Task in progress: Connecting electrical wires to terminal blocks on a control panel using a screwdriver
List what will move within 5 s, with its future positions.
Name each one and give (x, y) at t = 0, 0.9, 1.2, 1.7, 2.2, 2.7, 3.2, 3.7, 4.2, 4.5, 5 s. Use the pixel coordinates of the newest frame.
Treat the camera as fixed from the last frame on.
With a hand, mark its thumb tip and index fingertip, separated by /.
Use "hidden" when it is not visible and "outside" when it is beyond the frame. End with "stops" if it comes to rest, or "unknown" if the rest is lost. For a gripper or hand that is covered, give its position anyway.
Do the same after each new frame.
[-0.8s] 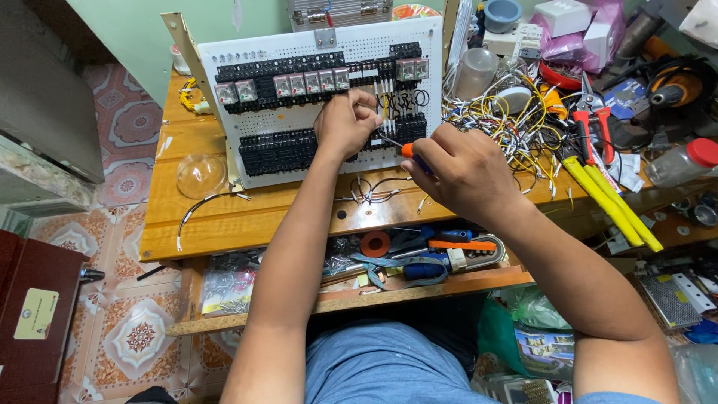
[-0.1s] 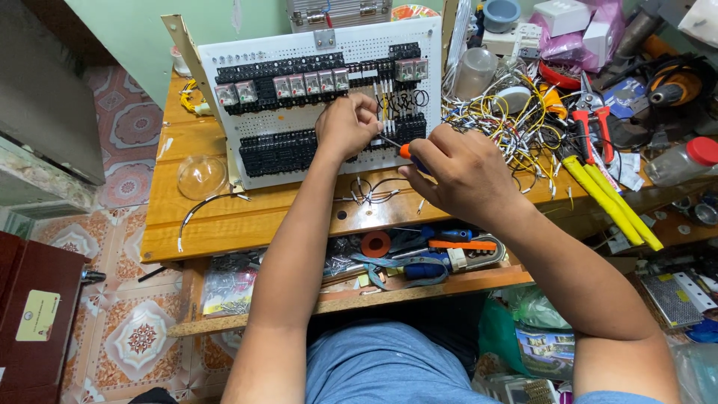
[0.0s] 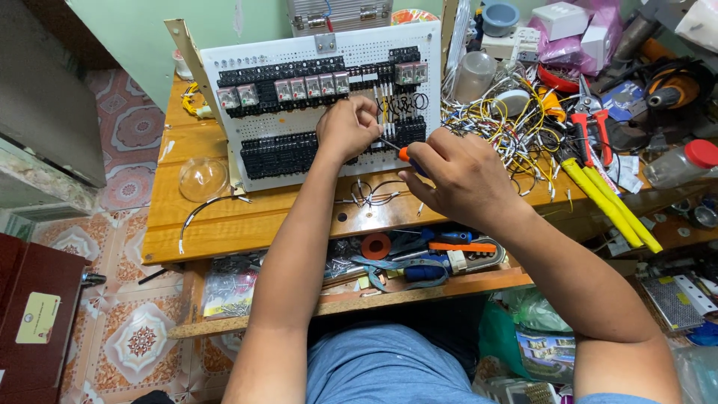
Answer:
orange and blue screwdriver: (406, 154) (403, 155) (403, 156) (397, 160) (401, 159) (406, 162) (450, 170) (445, 171) (448, 170) stops
left hand: (377, 132)/(377, 116) (374, 132)/(377, 114) (374, 132)/(377, 114) (373, 131)/(376, 114) (375, 131)/(377, 115) (379, 129)/(376, 114) (375, 119)/(376, 116) (378, 109)/(374, 107) (376, 114)/(376, 112) stops
right hand: (409, 168)/(414, 154) (398, 164)/(403, 136) (395, 166)/(404, 140) (398, 166)/(401, 157) (401, 164)/(408, 155) (399, 165)/(407, 160) (469, 134)/(463, 142) (459, 135)/(455, 144) (464, 134)/(459, 143) stops

